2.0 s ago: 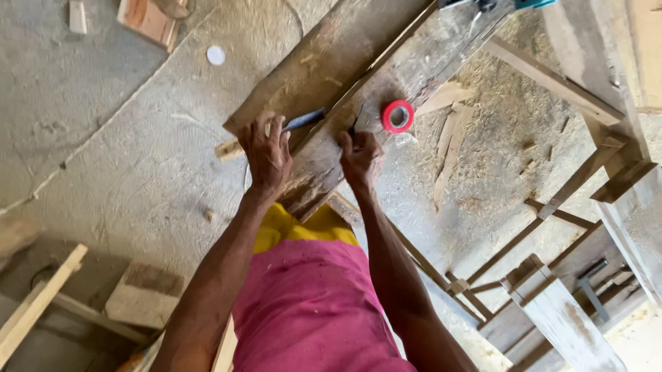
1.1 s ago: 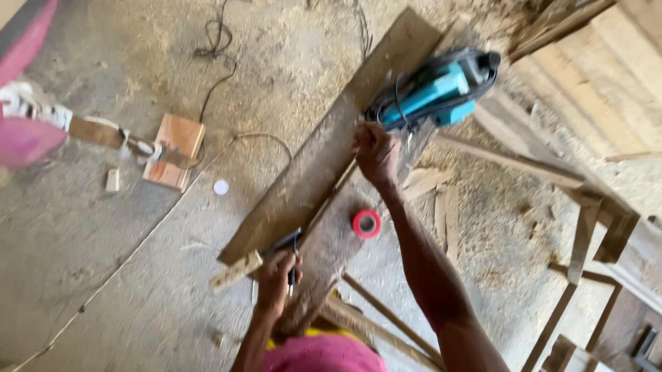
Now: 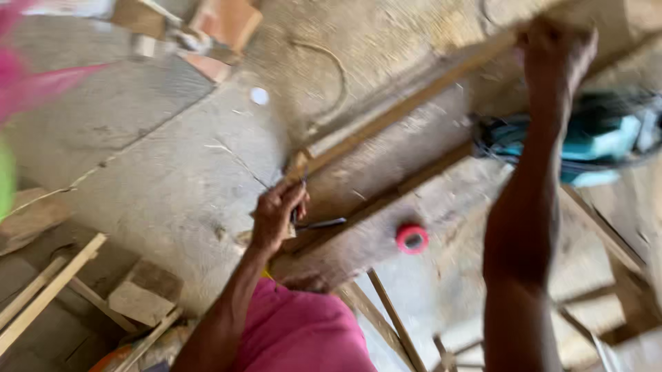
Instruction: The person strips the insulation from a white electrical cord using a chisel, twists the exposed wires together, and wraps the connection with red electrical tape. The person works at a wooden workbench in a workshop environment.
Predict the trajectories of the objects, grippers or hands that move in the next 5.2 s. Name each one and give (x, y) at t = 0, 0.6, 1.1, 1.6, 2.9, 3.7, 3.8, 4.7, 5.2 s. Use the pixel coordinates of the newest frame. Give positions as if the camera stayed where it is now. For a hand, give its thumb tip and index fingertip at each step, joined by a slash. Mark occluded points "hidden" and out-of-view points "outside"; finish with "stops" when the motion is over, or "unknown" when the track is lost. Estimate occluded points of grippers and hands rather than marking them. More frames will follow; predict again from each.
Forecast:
black plug with short wires: (295, 210) (214, 347) outside (181, 324) (179, 277) (200, 370) outside outside outside
white electrical cord: (240, 165) (240, 165) (240, 165) (256, 252) (261, 239) (281, 247) (282, 247) (300, 245) (321, 235)
left hand: (301, 187)/(305, 199) (214, 326)/(221, 319) outside/(152, 362) (184, 322)/(190, 320) (193, 278)/(194, 272) outside/(212, 368) outside outside outside
right hand: (533, 35)/(524, 47) (224, 317)/(219, 309) (144, 361)/(148, 362) (216, 270)/(215, 276) (205, 270)/(206, 270) outside outside outside outside

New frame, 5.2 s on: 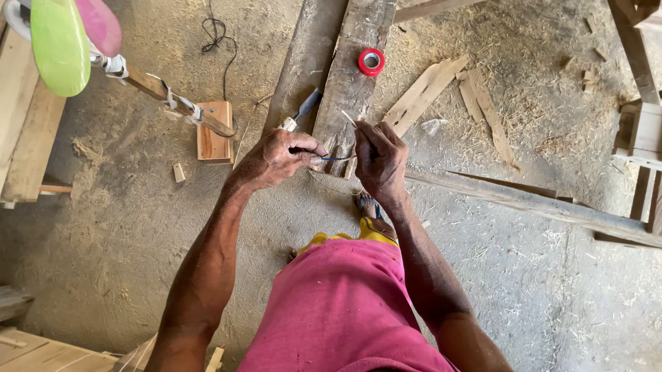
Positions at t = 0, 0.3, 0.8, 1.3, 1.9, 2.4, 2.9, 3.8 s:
chisel with pale wooden handle: (296, 117) (296, 117) (296, 117) (296, 117) (296, 117) (296, 117) (296, 117) (345, 132)
black plug with short wires: (307, 153) (304, 152) (305, 151) (310, 161) (314, 154) (330, 186) (306, 204) (313, 194)
white electrical cord: (356, 128) (354, 125) (359, 136) (354, 144) (357, 155) (356, 175) (319, 207) (333, 200)
left hand: (319, 163)/(321, 153) (316, 162)/(319, 151) (318, 161)/(320, 151) (326, 170)/(332, 149) (328, 156)/(333, 150) (336, 168)/(338, 171) (310, 191)/(309, 192) (319, 189)/(315, 190)
right hand: (358, 132)/(357, 124) (358, 131)/(357, 123) (357, 138)/(354, 137) (348, 138)/(350, 142) (347, 160)/(340, 156) (342, 174)/(338, 171) (335, 163)/(331, 164) (331, 142)/(330, 157)

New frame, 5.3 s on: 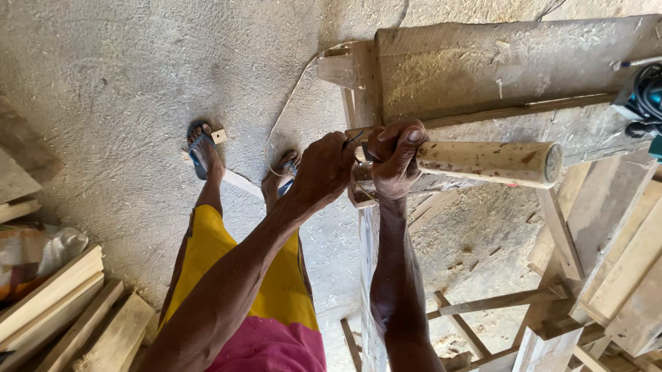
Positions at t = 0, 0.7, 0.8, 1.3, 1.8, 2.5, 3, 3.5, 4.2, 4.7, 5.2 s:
chisel with pale wooden handle: (460, 160) (459, 188) (482, 183) (435, 166) (454, 132) (482, 150) (474, 153) (477, 161) (473, 161) (478, 173) (479, 188)
black plug with short wires: (346, 144) (305, 174) (308, 163) (318, 162) (329, 152) (333, 153) (334, 153) (335, 155) (338, 155) (332, 151) (326, 170)
white electrical cord: (357, 178) (311, 164) (318, 158) (331, 187) (355, 171) (357, 168) (354, 168) (355, 172) (353, 168) (353, 172) (355, 175)
left hand: (352, 144)/(343, 152) (332, 150)/(325, 168) (326, 155)/(322, 168) (342, 163)/(345, 162) (347, 152)/(342, 154) (351, 148)/(342, 153) (352, 150)/(345, 152) (353, 153)/(344, 153) (352, 153)/(341, 156) (354, 153)/(337, 178) (351, 152)/(347, 171)
right hand: (413, 129)/(387, 141) (423, 149)/(398, 149) (437, 144)/(410, 145) (380, 152)/(374, 151) (412, 144)/(403, 145) (428, 148)/(401, 150) (420, 147)/(395, 150) (420, 157)/(394, 156) (415, 159)/(392, 155) (420, 160)/(393, 159) (429, 174)/(396, 169)

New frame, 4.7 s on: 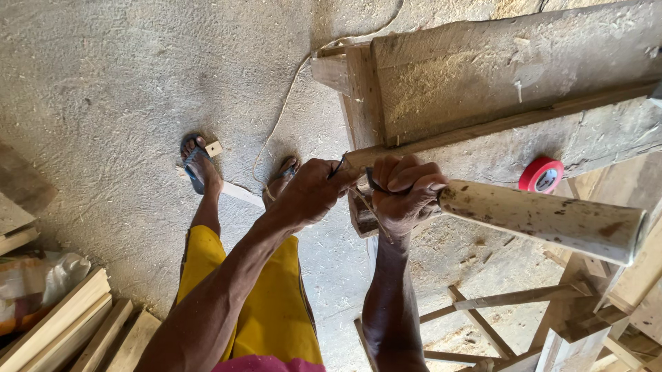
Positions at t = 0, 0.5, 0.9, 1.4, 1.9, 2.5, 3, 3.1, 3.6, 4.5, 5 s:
chisel with pale wooden handle: (502, 208) (502, 223) (500, 234) (513, 222) (461, 160) (511, 213) stops
black plug with short wires: (335, 170) (329, 193) (331, 193) (305, 193) (339, 222) (407, 292) (419, 320) (410, 316) (405, 268) (348, 208) (413, 289)
white electrical cord: (358, 192) (361, 197) (359, 194) (337, 199) (372, 227) (445, 292) (462, 324) (465, 323) (470, 315) (397, 257) (400, 298)
left hand: (359, 172)/(342, 198) (356, 172)/(352, 192) (352, 171)/(348, 190) (331, 181)/(330, 197) (368, 216)/(362, 213) (432, 281)/(433, 275) (473, 333)/(456, 303) (464, 332)/(447, 303) (454, 283)/(440, 271) (416, 186)/(407, 187) (480, 287)/(463, 279)
right hand: (433, 186)/(403, 182) (444, 201)/(407, 193) (448, 208)/(408, 199) (474, 197)/(434, 191) (443, 180)/(447, 182) (474, 282)/(490, 276) (496, 313)/(479, 311) (509, 314)/(491, 313) (516, 362)/(485, 346) (402, 322)/(383, 319) (405, 306)/(403, 290)

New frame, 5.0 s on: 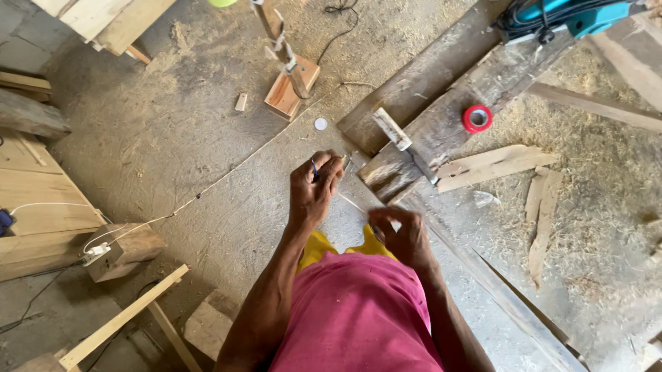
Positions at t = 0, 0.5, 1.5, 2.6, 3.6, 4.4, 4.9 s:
chisel with pale wooden handle: (403, 144) (403, 144) (397, 158) (391, 138) (413, 165) (404, 161) (408, 159)
black plug with short wires: (316, 174) (363, 189) (347, 200) (354, 191) (356, 190) (359, 190) hidden
white electrical cord: (346, 198) (378, 208) (369, 225) (365, 225) (365, 220) (368, 225) (369, 233)
left hand: (339, 160)/(343, 165) (385, 177)/(382, 175) (354, 194)/(353, 197) (357, 189)/(354, 188) (359, 190)/(354, 186) (362, 191)/(356, 188) (362, 191)/(359, 193)
right hand: (377, 216)/(373, 209) (404, 162)/(397, 166) (407, 177)/(410, 173) (368, 147)/(375, 162) (375, 179)/(372, 174) stops

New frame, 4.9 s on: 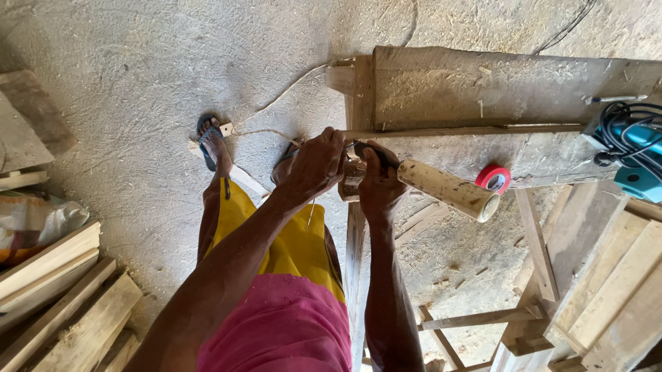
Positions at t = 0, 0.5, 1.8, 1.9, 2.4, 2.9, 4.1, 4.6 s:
chisel with pale wooden handle: (426, 180) (429, 185) (441, 194) (439, 192) (433, 187) (430, 189) (432, 192) (430, 195)
black plug with short wires: hidden hidden (335, 146) (338, 148) hidden hidden (348, 152) (342, 146)
white electrical cord: (314, 198) (310, 201) (319, 193) (319, 194) (323, 196) (321, 199) (342, 158) (342, 154)
left hand: (344, 148)/(338, 146) (345, 155)/(340, 145) (346, 143)/(341, 145) (349, 143)/(345, 143) (352, 154)/(345, 149) (353, 160)/(348, 149) (353, 150)/(344, 153) (356, 147)/(343, 155)
right hand: (369, 152)/(372, 145) (370, 156)/(371, 148) (381, 156)/(381, 155) (379, 157)/(380, 156) (374, 157)/(373, 153) (372, 157)/(372, 154) (373, 161)/(374, 159) (372, 161)/(374, 159)

